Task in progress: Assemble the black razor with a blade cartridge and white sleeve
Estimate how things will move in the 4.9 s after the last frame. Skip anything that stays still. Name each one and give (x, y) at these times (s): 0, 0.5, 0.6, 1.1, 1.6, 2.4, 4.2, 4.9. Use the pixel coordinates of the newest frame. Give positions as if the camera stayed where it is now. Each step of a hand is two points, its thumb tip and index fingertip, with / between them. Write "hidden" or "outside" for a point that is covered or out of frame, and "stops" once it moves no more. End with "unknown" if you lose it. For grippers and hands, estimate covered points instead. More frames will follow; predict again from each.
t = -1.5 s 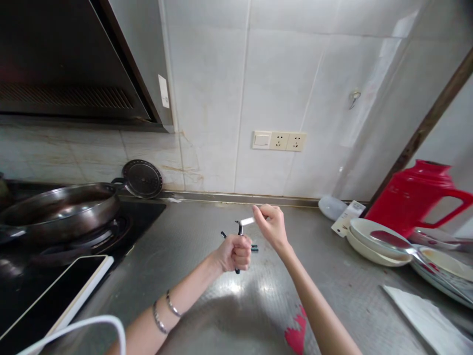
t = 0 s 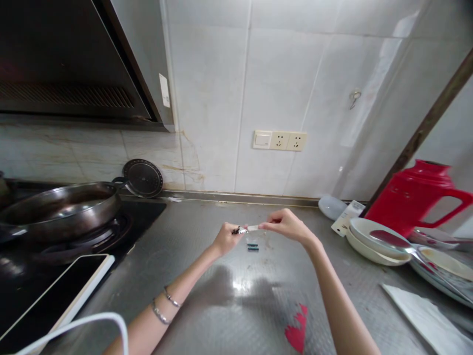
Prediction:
white toothbrush: (261, 227) (261, 230) (255, 230) (260, 245) (247, 258) (251, 266) hidden (256, 217)
left hand: (245, 232)/(234, 241) (247, 235)/(236, 243) (248, 235)/(235, 242) (244, 220)/(233, 233) (248, 223)/(236, 237) (252, 227)/(240, 241) (242, 223)/(234, 232) (243, 224)/(236, 232)
right hand: (259, 226)/(271, 232) (260, 229)/(271, 235) (259, 229)/(270, 235) (258, 226)/(250, 229) (245, 244)/(239, 252) (252, 250)/(244, 255) unknown

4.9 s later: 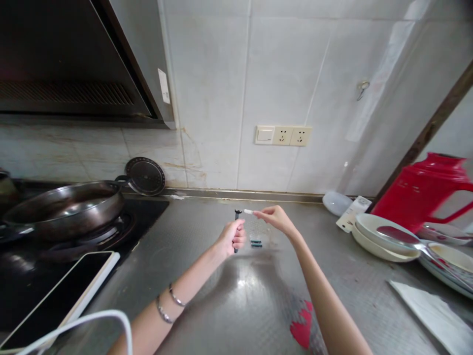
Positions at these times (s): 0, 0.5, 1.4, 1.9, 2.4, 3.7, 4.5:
black razor handle: (236, 230) (239, 231) (236, 226) (235, 224) (240, 226) (232, 222) (220, 213)
white toothbrush: (259, 214) (256, 212) (263, 211) (264, 209) (251, 248) (248, 278) (253, 248)
left hand: (246, 221)/(239, 229) (247, 222)/(239, 229) (247, 217)/(238, 226) (246, 217)/(237, 226) (254, 223)/(242, 236) (247, 214)/(236, 227) (234, 203)/(222, 214)
right hand: (253, 212)/(256, 220) (252, 211)/(256, 220) (259, 210)/(257, 213) (256, 205)/(251, 203) (249, 232)/(244, 247) (249, 253)/(240, 262) (250, 249)/(252, 254)

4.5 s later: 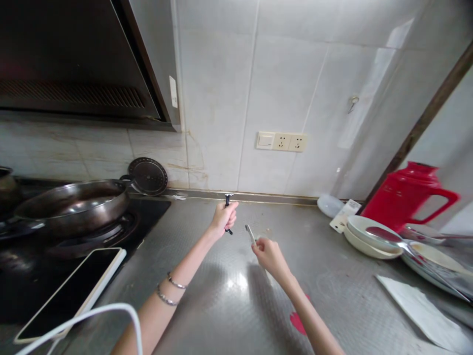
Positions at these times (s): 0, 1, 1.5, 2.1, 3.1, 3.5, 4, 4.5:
black razor handle: (228, 211) (238, 220) (238, 221) (238, 221) (232, 214) (232, 213) (248, 219) (246, 220)
white toothbrush: (256, 246) (255, 258) stops
green and black blade cartridge: (258, 239) (258, 239) (257, 239) (257, 238) (253, 212) (251, 211) (254, 202) (251, 203)
left hand: (240, 202)/(229, 212) (251, 214)/(240, 222) (252, 215)/(241, 222) (252, 215)/(242, 222) (247, 211)/(245, 216) (246, 210)/(243, 214) (255, 219)/(256, 222) (254, 220)/(253, 223)
right hand: (253, 246)/(254, 251) (258, 237)/(256, 238) (258, 240)/(255, 240) (258, 238)/(255, 240) (254, 214)/(250, 218) (256, 214)/(250, 211) (260, 205)/(254, 202) (258, 206)/(251, 204)

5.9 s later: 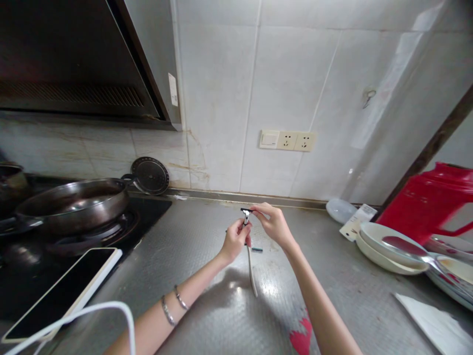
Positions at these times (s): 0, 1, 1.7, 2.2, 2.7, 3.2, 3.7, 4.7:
black razor handle: (243, 225) (240, 215) (241, 254) stops
green and black blade cartridge: (246, 210) (235, 200) (228, 234) (228, 234) (227, 232) (228, 233) (242, 221) (249, 236)
left hand: (252, 225)/(251, 229) (242, 211)/(245, 210) (229, 214)/(225, 224) unknown
right hand: (255, 212)/(248, 211) (257, 212)/(252, 209) (243, 253)/(245, 262) (242, 259)/(242, 262) (251, 237)/(256, 248) (265, 226)/(268, 235) (256, 227)/(254, 227) (250, 233)/(245, 227)

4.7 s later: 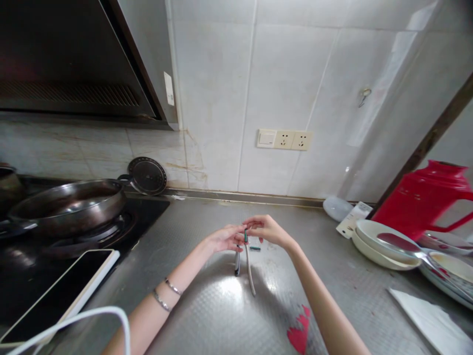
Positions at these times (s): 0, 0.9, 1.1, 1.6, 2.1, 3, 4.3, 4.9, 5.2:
black razor handle: (237, 258) (237, 258) (237, 258) (237, 258) (237, 258) (237, 252) (311, 259) (318, 262) (318, 262)
white toothbrush: (249, 266) (249, 266) (249, 266) (249, 266) (249, 266) (249, 266) (252, 272) (303, 270) (334, 262)
green and black blade cartridge: (246, 236) (247, 230) (256, 237) (255, 241) stops
left hand: (247, 227)/(250, 234) (243, 229)/(242, 232) (242, 229)/(241, 231) (243, 231)/(243, 233) (242, 230)/(242, 232) (238, 232)/(236, 241) (247, 274)/(244, 277) (298, 280)/(290, 279) (282, 262)/(275, 251)
right hand: (247, 232)/(242, 227) (252, 232)/(251, 232) (262, 238)/(259, 239) (261, 243)/(259, 242) (260, 241)/(258, 240) (238, 265)/(238, 263) (309, 258)/(315, 270) (293, 255)/(292, 265) (325, 254)/(325, 262)

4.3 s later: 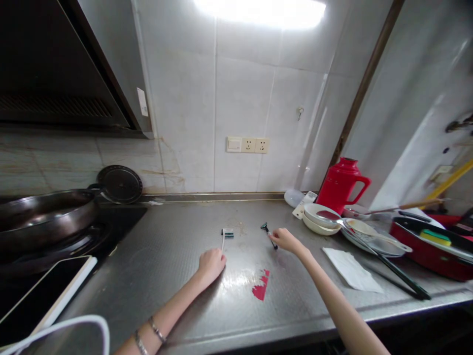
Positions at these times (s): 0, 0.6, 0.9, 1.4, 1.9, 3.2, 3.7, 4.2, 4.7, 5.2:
white toothbrush: (222, 248) (258, 239) (282, 233) (284, 240) stops
green and black blade cartridge: (229, 234) (229, 234) (229, 234) (229, 234) (229, 233) (270, 242) (288, 233) stops
clear plastic tray with spare cartridge: (229, 234) (229, 234) (229, 234) (229, 234) (229, 232) (271, 243) (288, 233) stops
left hand: (222, 256)/(220, 261) (258, 250)/(254, 252) (249, 241)/(243, 234) (226, 240)/(226, 224) (226, 239)/(227, 224) (264, 253)/(261, 232) (228, 239)/(229, 235) (213, 239)/(214, 244) (193, 231)/(191, 240) (196, 236)/(196, 241)
right hand: (269, 236)/(275, 245) (256, 234)/(256, 242) (279, 231)/(281, 237) (281, 238)/(284, 242) (281, 237)/(284, 240) (277, 252)/(270, 237) (296, 239)/(287, 228) (293, 235)/(285, 225) (240, 231)/(247, 236) (232, 238)/(235, 244)

